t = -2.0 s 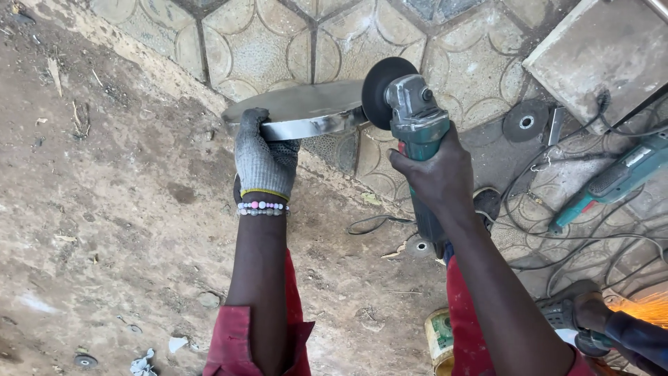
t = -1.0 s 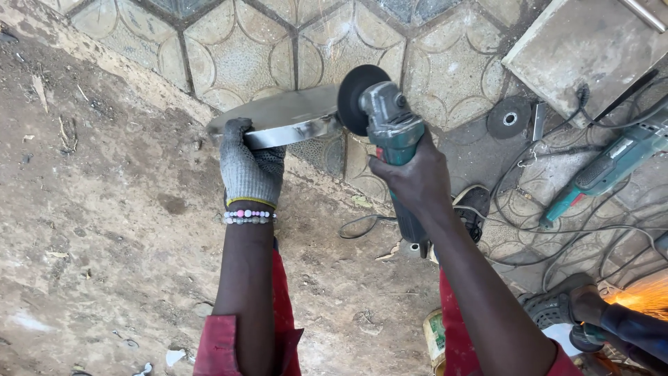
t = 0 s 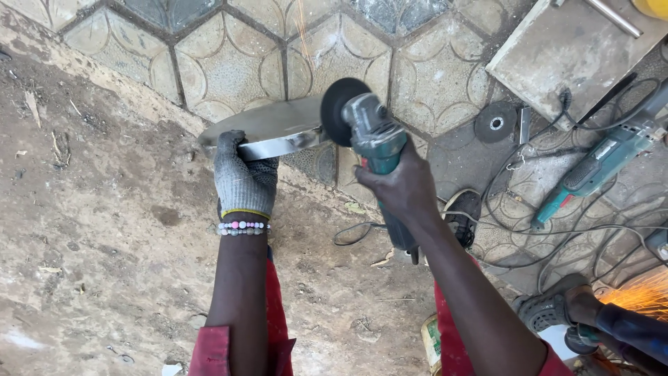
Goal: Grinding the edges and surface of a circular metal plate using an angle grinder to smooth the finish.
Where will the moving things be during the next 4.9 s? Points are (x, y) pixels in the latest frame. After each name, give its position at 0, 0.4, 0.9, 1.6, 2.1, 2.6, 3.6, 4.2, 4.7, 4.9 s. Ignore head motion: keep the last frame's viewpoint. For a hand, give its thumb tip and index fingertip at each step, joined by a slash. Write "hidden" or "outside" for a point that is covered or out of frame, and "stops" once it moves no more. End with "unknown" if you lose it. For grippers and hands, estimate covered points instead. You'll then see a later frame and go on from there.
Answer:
teal angle grinder with black disc: (382, 159) (382, 162) (388, 158) (380, 165) (380, 163) (387, 155) (400, 166) (385, 170) (385, 168) (379, 170)
right hand: (351, 170)/(384, 145) (354, 172)/(387, 145) (358, 167)/(393, 143) (354, 172)/(388, 147) (353, 171)/(386, 145) (358, 164)/(393, 140) (361, 173)/(401, 146) (361, 176)/(397, 152) (360, 172)/(398, 148) (354, 175)/(392, 151)

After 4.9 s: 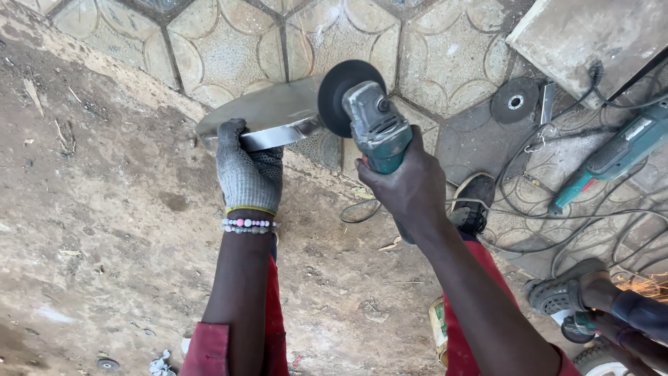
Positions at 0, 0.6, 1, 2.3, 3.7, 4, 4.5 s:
teal angle grinder with black disc: (385, 158) (388, 154) (385, 158) (366, 211) (350, 209) (350, 205) (342, 213)
left hand: (240, 110)/(238, 117) (240, 108)/(238, 114) (239, 108)/(238, 116) (236, 122)/(233, 128) (239, 125)/(241, 141) (235, 128)/(236, 143) (238, 123)/(239, 142)
right hand: (358, 164)/(400, 136) (361, 160)/(401, 133) (358, 165)/(395, 136) (339, 227)/(369, 195) (328, 224)/(355, 190) (327, 220)/(356, 184) (318, 230)/(349, 192)

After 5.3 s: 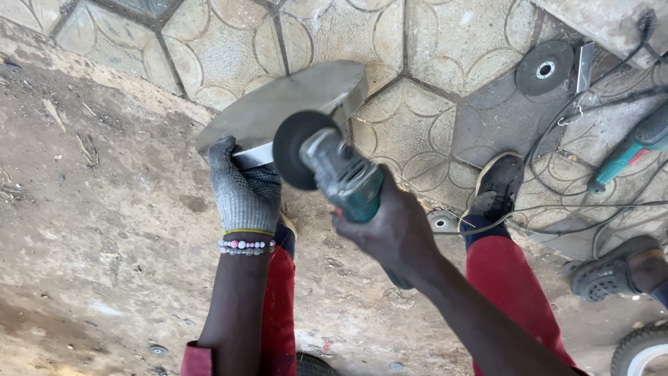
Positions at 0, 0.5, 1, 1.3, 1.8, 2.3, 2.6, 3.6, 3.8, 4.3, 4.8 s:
teal angle grinder with black disc: (359, 203) (376, 188) (369, 193) (362, 200) (377, 183) (352, 214) (355, 211) (352, 216) (395, 187) (420, 169) (412, 172)
left hand: (233, 132)/(237, 146) (221, 122)/(223, 143) (223, 123)/(224, 135) (227, 125)/(228, 140) (225, 129)/(224, 144) (240, 141)/(243, 155) (238, 135)/(239, 153) (242, 139)/(243, 153) (241, 131)/(239, 143) (251, 142)/(248, 146) (251, 127)/(251, 133)
right hand: (330, 220)/(360, 180) (347, 208)/(374, 166) (340, 215)/(367, 172) (336, 225)/(361, 180) (345, 205)/(373, 164) (327, 232)/(355, 193) (327, 229)/(356, 188) (330, 236)/(360, 192) (356, 213)/(385, 172) (384, 186)/(422, 153) (376, 181)/(418, 154)

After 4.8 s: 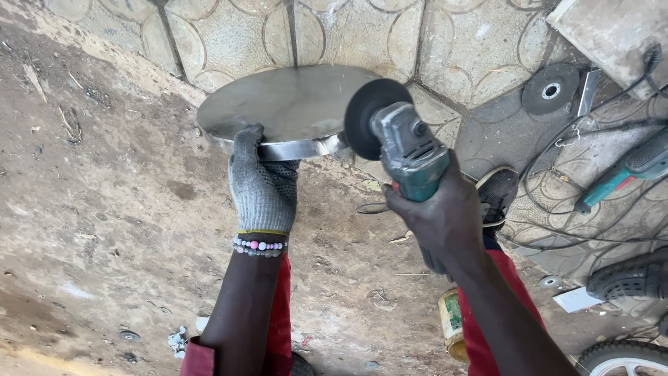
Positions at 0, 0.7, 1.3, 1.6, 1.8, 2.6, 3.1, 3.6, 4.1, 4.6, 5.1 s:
round steel plate with rim: (292, 111) (293, 108) (290, 103) (285, 96) (277, 98) (268, 110) (267, 117) (272, 120) (279, 132) (263, 116) (257, 107)
teal angle grinder with black disc: (419, 182) (412, 187) (426, 161) (446, 201) (421, 220) (398, 157) (406, 173) (439, 189) (446, 194) (397, 167) (393, 160)
left hand: (259, 120)/(257, 125) (251, 110)/(251, 115) (236, 107)/(237, 112) (200, 99)/(210, 110) (198, 113)/(205, 126) (200, 108)/(202, 119) (161, 118)/(189, 109) (260, 125)/(257, 123) (241, 140)/(240, 143) (211, 120)/(203, 120) (215, 91)/(209, 103)
right hand: (382, 188)/(426, 164) (376, 197)/(414, 169) (390, 171)/(429, 146) (409, 201)/(441, 183) (392, 223)/(418, 207) (368, 169)/(398, 143) (367, 181)/(404, 157) (403, 183)/(438, 173) (405, 190)/(438, 180) (363, 176)/(398, 151) (362, 169)/(392, 144)

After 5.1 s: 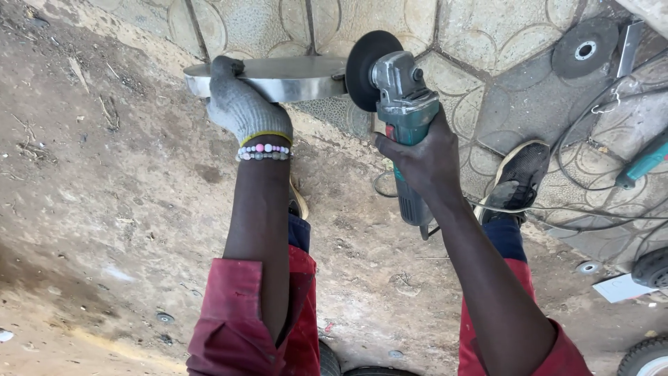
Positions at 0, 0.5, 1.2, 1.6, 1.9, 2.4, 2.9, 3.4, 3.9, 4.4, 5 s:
round steel plate with rim: (274, 78) (277, 78) (271, 80) (271, 81) (271, 80) (273, 81) (272, 79) (273, 82) (272, 81) (280, 88) (287, 100)
teal angle grinder with black disc: (409, 129) (409, 125) (401, 124) (398, 124) (399, 123) (401, 121) (399, 122) (400, 120) (388, 151) (368, 184) (373, 186)
left hand: (235, 63)/(230, 76) (231, 67)/(224, 84) (226, 70)/(221, 84) (229, 74)/(223, 81) (229, 74)/(223, 81) (231, 75)/(223, 82) (229, 70)/(225, 83) (234, 71)/(220, 82) (238, 73)/(231, 78) (236, 84)/(228, 89) (254, 105)/(247, 106)
right hand: (377, 138)/(408, 114) (376, 131)/(410, 107) (370, 135)/(401, 103) (367, 132)/(404, 104) (364, 132)/(402, 104) (368, 130)/(406, 102) (365, 132)/(398, 102) (367, 133)/(403, 94) (353, 164)/(392, 128) (337, 204)/(368, 164) (342, 202)/(373, 165)

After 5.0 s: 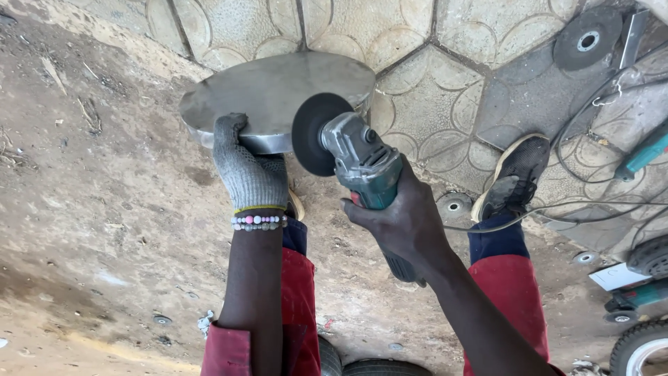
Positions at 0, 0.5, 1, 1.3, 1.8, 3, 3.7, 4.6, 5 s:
round steel plate with rim: (279, 101) (282, 105) (308, 98) (308, 99) (305, 94) (303, 98) (302, 95) (301, 97) (292, 99)
teal angle grinder with black disc: (374, 190) (375, 195) (382, 211) (378, 211) (378, 209) (387, 199) (396, 179) (411, 174) (446, 149)
left hand: (244, 108)/(236, 109) (244, 122)/(239, 126) (263, 134)/(265, 143) (262, 129)/(269, 138) (264, 128)/(271, 137) (257, 127)/(256, 131) (250, 118)/(248, 124) stops
right hand: (342, 209)/(373, 168) (345, 215)/(373, 176) (354, 231)/(383, 190) (354, 232)/(380, 192) (352, 227)/(378, 188) (353, 221)/(379, 179) (365, 195)/(393, 165) (376, 196)/(404, 161) (409, 167)/(439, 136)

